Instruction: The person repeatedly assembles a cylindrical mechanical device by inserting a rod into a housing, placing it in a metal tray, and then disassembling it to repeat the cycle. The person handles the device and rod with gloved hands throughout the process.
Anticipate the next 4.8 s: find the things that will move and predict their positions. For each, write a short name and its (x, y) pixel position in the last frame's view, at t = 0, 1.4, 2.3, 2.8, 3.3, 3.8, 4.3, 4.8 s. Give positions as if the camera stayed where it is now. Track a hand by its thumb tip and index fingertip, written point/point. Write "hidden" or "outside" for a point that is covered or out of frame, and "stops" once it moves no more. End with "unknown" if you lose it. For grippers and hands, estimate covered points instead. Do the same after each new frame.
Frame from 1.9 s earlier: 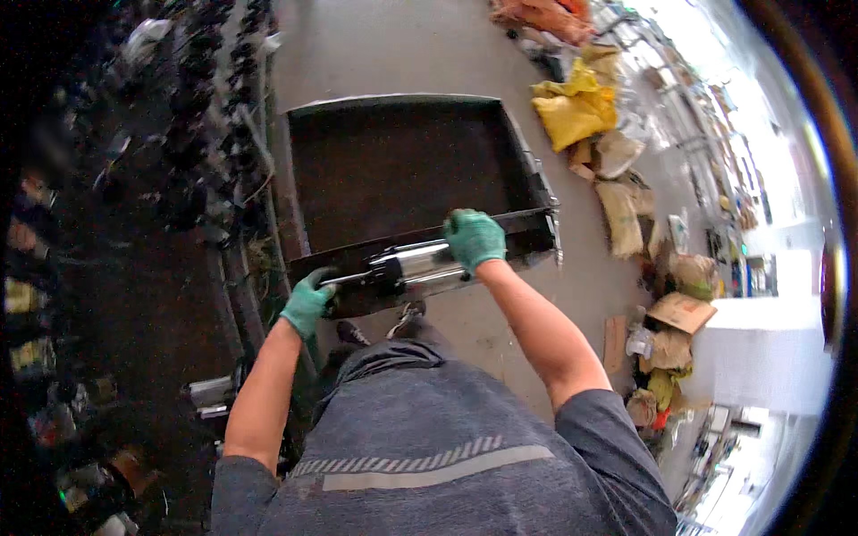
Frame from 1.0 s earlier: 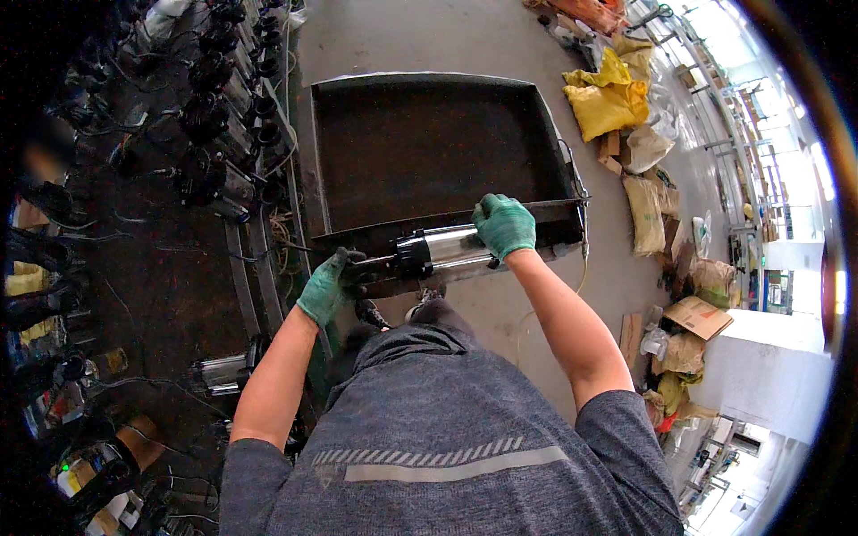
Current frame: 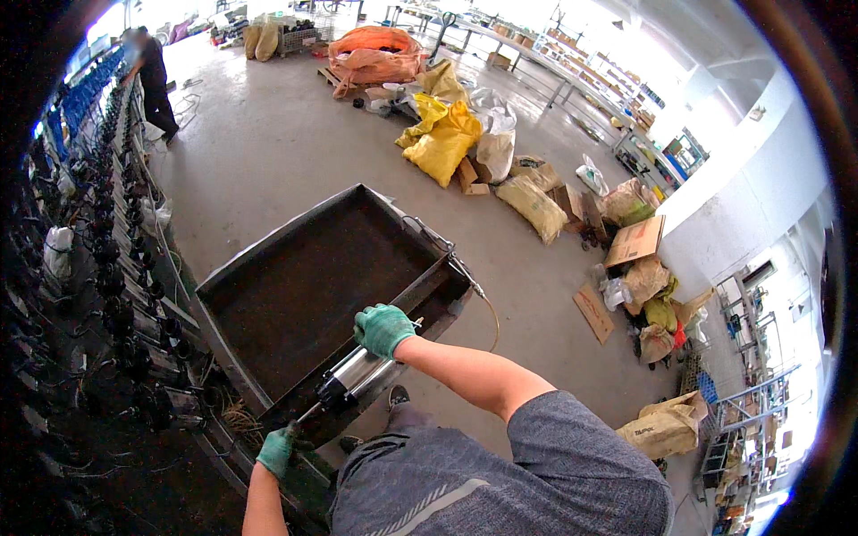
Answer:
pneumatic ratchet wrench with hose: (468, 276) (468, 276) (468, 276) (468, 276) (455, 271) (427, 284) (319, 392) (297, 454)
metal rod with crossbar: (307, 415) (307, 414) (306, 413) (303, 416) (287, 428) (291, 424) (296, 418) (303, 411)
left hand: (300, 427)/(302, 431) (292, 409)/(299, 417) (302, 423)/(295, 416) (297, 421)/(290, 417) (274, 444)/(253, 445) (309, 395)/(290, 383) (281, 381)/(286, 375) (271, 429)/(282, 435)
right hand: (357, 330)/(364, 325) (358, 329)/(365, 326) (357, 329)/(362, 325) (355, 326)/(358, 322) (455, 282)/(468, 277) (426, 309)/(421, 309) (376, 378)/(359, 368) (367, 330)/(368, 331)

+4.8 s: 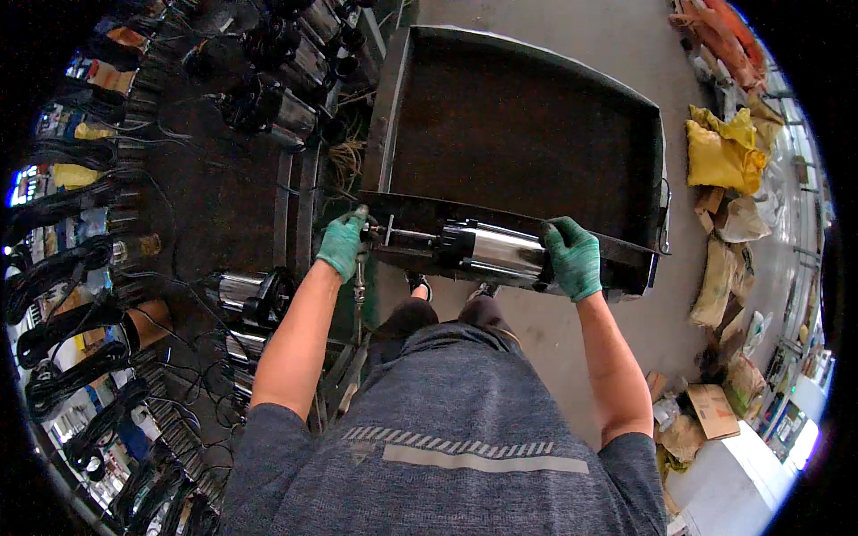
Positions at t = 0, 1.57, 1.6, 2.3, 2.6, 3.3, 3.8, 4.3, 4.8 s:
steel cylindrical pump with black ends: (505, 253) (506, 254) (504, 256) (508, 252) (508, 252) (531, 251) (563, 171) (522, 156) (510, 149)
pneumatic ratchet wrench with hose: (362, 257) (386, 233) (407, 224) (641, 278) (644, 280) (653, 274) stops
left hand: (363, 205)/(367, 220) (370, 169)/(377, 170) (386, 161)/(393, 161) (443, 217)/(449, 207) (291, 219)/(291, 205) (332, 228)/(332, 216) (415, 182)/(418, 172) (407, 172)/(406, 164) (403, 172)/(399, 167)
right hand: (547, 228)/(546, 228) (545, 245)/(548, 232) (541, 252)/(546, 235) (633, 301)/(636, 298) (636, 297)/(644, 295) (584, 247)/(581, 240) (598, 173)/(606, 160) (558, 156)/(562, 148) (571, 168)/(575, 153)

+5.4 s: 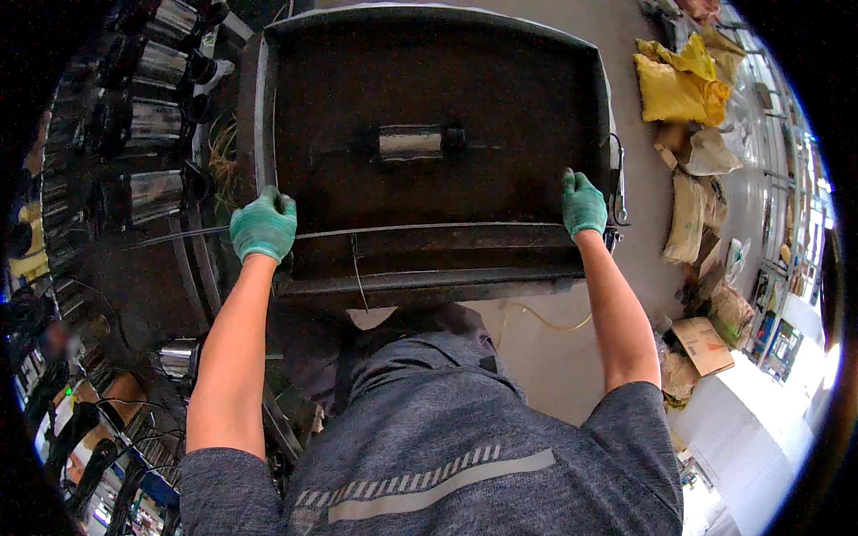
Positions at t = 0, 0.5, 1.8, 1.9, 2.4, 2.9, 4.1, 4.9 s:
steel cylindrical pump with black ends: (410, 142) (412, 140) (412, 140) (412, 141) (412, 141) (411, 141) (452, 146) (441, 162)
left hand: (285, 196)/(277, 203) (282, 198)/(274, 201) (278, 198)/(271, 201) (279, 197)/(272, 201) (279, 198)/(271, 200) (278, 198)/(271, 200) (439, 130)/(429, 131) (411, 149)/(399, 145)

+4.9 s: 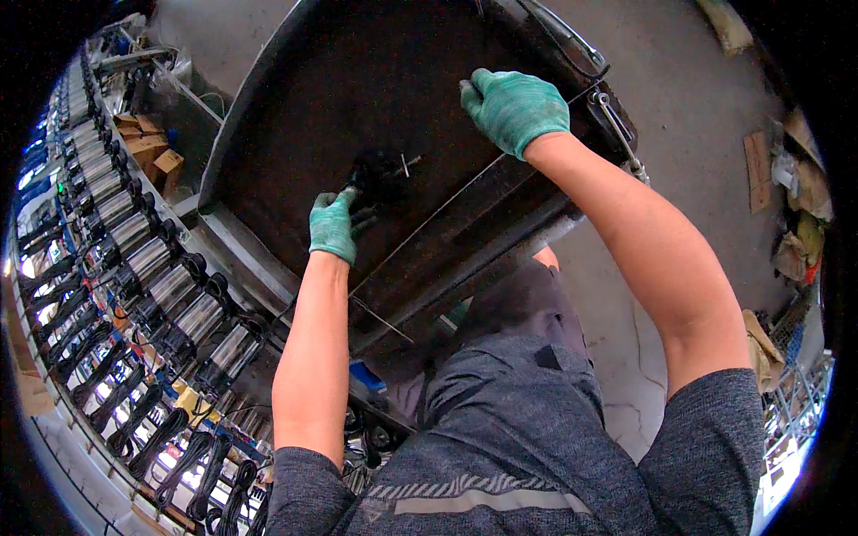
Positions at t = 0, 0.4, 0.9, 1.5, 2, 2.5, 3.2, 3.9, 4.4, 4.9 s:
steel cylindrical pump with black ends: (375, 180) (379, 194) (377, 200) (375, 201) (366, 197) (369, 194) (331, 225) (367, 342) (412, 298) (411, 320)
metal rod with crossbar and brass tip: (406, 165) (406, 165) (406, 165) (406, 165) (406, 165) (406, 165) (406, 165) (460, 237) (506, 215) (507, 222)
left hand: (351, 188)/(343, 191) (352, 204)/(344, 211) (347, 209)/(341, 221) (346, 212)/(339, 214) (340, 214)/(332, 216) (342, 208)/(332, 209) (295, 262)/(284, 267) (418, 334)/(393, 336) (463, 321)/(436, 301) (326, 345)/(322, 321)
right hand: (467, 85)/(484, 90) (467, 86)/(484, 91) (463, 87)/(479, 92) (459, 91)/(473, 91) (458, 90)/(473, 94) (458, 92)/(469, 92) (433, 138)/(420, 101) (470, 255)/(457, 241) (513, 226)/(498, 213) (453, 306)/(427, 291)

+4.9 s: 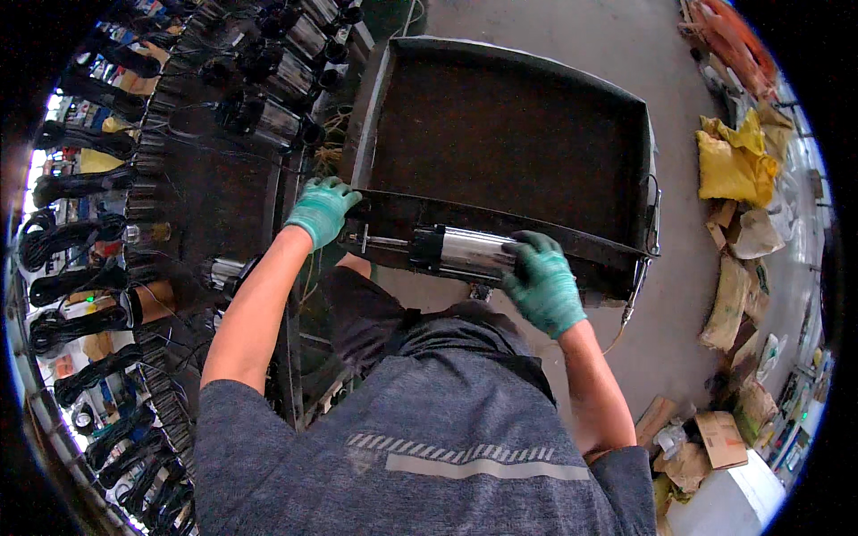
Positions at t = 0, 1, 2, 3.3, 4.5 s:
metal rod with crossbar: (379, 241) (401, 244) (393, 241) (382, 240) (345, 198)
metal rod with crossbar and brass tip: (549, 271) (571, 277) stops
left hand: (336, 212)/(356, 194) (358, 247)/(362, 231) (369, 233)/(366, 223) (373, 234)/(376, 226) (321, 196)/(322, 192)
right hand: (513, 273)/(512, 248) (503, 244)/(505, 238) (503, 248)/(505, 240) (520, 250)/(518, 244) (520, 252)/(519, 244)

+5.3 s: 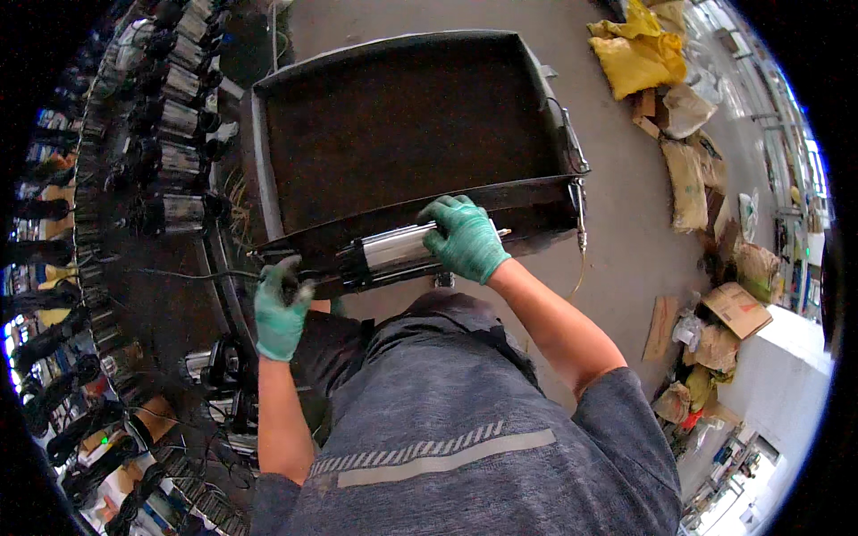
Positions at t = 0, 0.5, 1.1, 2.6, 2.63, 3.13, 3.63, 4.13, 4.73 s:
steel cylindrical pump with black ends: (399, 251) (395, 249) (388, 244) (374, 237) (367, 241) (379, 213) (396, 206) (400, 217) (454, 240)
metal rod with crossbar and brass tip: (503, 232) (477, 236) (471, 234) (470, 216) (466, 215) (456, 213) (517, 250) (535, 312) (569, 236)
left hand: (310, 287)/(294, 259) (371, 288)/(351, 239) (362, 284)/(343, 234) (348, 272)/(340, 226) (348, 271)/(340, 228) (345, 250)/(331, 210) (355, 230)/(354, 205) (289, 229)/(299, 213) (198, 266)/(199, 238)
right hand: (434, 231)/(429, 217) (480, 246)/(488, 245) (468, 244)/(482, 244) (456, 225)/(445, 216) (454, 227)/(444, 209) (465, 209)/(460, 203) (503, 259)/(503, 253) (521, 314)/(518, 317) (555, 245)/(554, 246)

